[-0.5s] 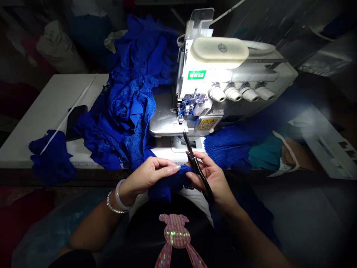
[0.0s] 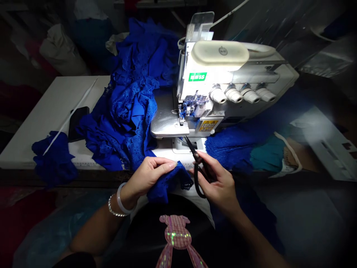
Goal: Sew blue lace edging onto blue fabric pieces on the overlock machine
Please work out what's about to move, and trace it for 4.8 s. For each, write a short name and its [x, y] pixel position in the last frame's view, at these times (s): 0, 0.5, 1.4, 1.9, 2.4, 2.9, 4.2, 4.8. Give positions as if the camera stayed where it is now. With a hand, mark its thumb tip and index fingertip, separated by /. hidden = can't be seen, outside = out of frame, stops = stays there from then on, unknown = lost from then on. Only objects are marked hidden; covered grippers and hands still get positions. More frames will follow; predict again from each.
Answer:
black scissors: [200, 163] [202, 179] [201, 178] [201, 178] [202, 178] [206, 179] hidden [347, 137]
blue garment with lace edging: [165, 179] [165, 178] [164, 178] [164, 178] [164, 178] [164, 177] [165, 172] [169, 177]
right hand: [192, 171]/[195, 153] [204, 185]/[203, 170] [204, 184]/[202, 172] [202, 184]/[202, 170] [203, 185]/[204, 169] [207, 186]/[207, 169] unknown

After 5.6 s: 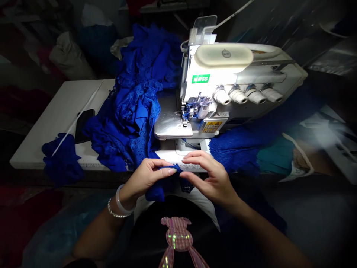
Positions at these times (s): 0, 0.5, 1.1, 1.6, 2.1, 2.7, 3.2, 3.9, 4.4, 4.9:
blue garment with lace edging: [163, 180] [166, 183] [166, 184] [165, 184] [166, 185] [169, 182] [161, 177] [167, 182] [167, 177] [172, 187]
left hand: [176, 171]/[177, 171] [181, 179]/[178, 182] [181, 177]/[175, 181] [180, 181]/[179, 183] [183, 182]/[182, 184] [192, 185]/[192, 188] [180, 181]/[177, 186] [146, 170]/[138, 181] [181, 190]/[171, 199] [207, 201]/[196, 204]
right hand: [180, 173]/[180, 162] [190, 174]/[189, 183] [176, 185]/[186, 182] [196, 179]/[197, 183] [196, 179]/[197, 189] [207, 169]/[203, 171] [251, 167]/[239, 187] [211, 179]/[218, 191] [200, 177]/[210, 188] [212, 208]/[211, 169]

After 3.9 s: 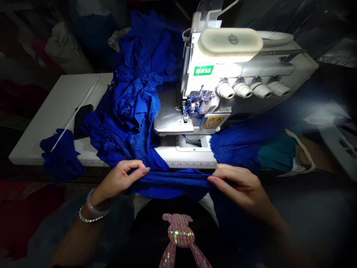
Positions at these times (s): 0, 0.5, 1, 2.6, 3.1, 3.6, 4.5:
blue garment with lace edging: [166, 179] [167, 174] [172, 183] [159, 183] [152, 180] [142, 174] [167, 181]
left hand: [145, 167]/[137, 178] [181, 187]/[170, 196] [207, 197]/[195, 201] [177, 188]/[170, 188] [141, 179]/[135, 183] [149, 171]/[143, 178] [176, 200]/[185, 174]
right hand: [212, 176]/[218, 188] [201, 174]/[210, 185] [212, 205]/[212, 165] unknown

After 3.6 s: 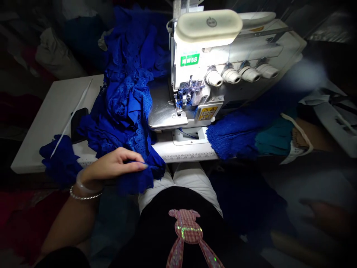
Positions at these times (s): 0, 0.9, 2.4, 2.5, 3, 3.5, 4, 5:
blue garment with lace edging: [139, 170] [164, 173] [137, 124] [144, 135] [148, 128] [153, 128] [154, 126] [151, 126]
left hand: [146, 166]/[142, 173] [173, 191]/[180, 165] [148, 43]/[146, 52] [165, 81]/[166, 87] [170, 112]/[173, 105] [173, 112]/[173, 102] [169, 106]/[169, 102] [172, 130]/[180, 129]

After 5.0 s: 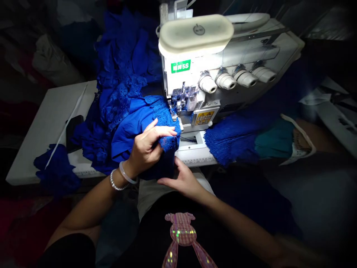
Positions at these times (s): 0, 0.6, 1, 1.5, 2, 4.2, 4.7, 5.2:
blue garment with lace edging: [145, 136] [159, 135] [162, 135] [155, 143] [159, 140] [165, 131] [152, 128] [158, 125]
left hand: [166, 140]/[174, 140] [163, 143]/[174, 138] [182, 158]/[197, 160] [155, 141]/[151, 138] [137, 118]/[137, 107] [170, 144]/[177, 131] [164, 140]/[174, 131] [181, 158]/[189, 154]
right hand: [160, 178]/[162, 158] [194, 150]/[192, 145] [193, 147]/[189, 153] [198, 148]/[193, 138] [188, 142]/[187, 145] unknown

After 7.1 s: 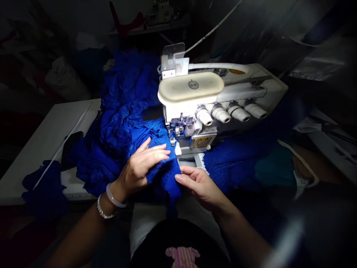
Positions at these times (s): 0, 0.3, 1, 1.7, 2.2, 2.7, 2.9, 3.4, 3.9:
blue garment with lace edging: [153, 156] [158, 158] [159, 163] [153, 161] [153, 158] [153, 148] [150, 146] [152, 158] [157, 162]
left hand: [163, 169]/[171, 162] [166, 198]/[176, 193] [170, 227]/[183, 220] [160, 186]/[167, 179] [175, 214]/[183, 208] [176, 185]/[184, 180] [168, 170]/[176, 163] [164, 180]/[176, 171] [179, 234]/[190, 229]
right hand: [174, 177]/[168, 174] [178, 198]/[167, 176] [182, 209]/[168, 186] [177, 191]/[168, 177] [171, 193]/[162, 173] [171, 172]/[162, 164] [172, 174]/[169, 170] [177, 198]/[177, 193] [186, 233]/[185, 211]

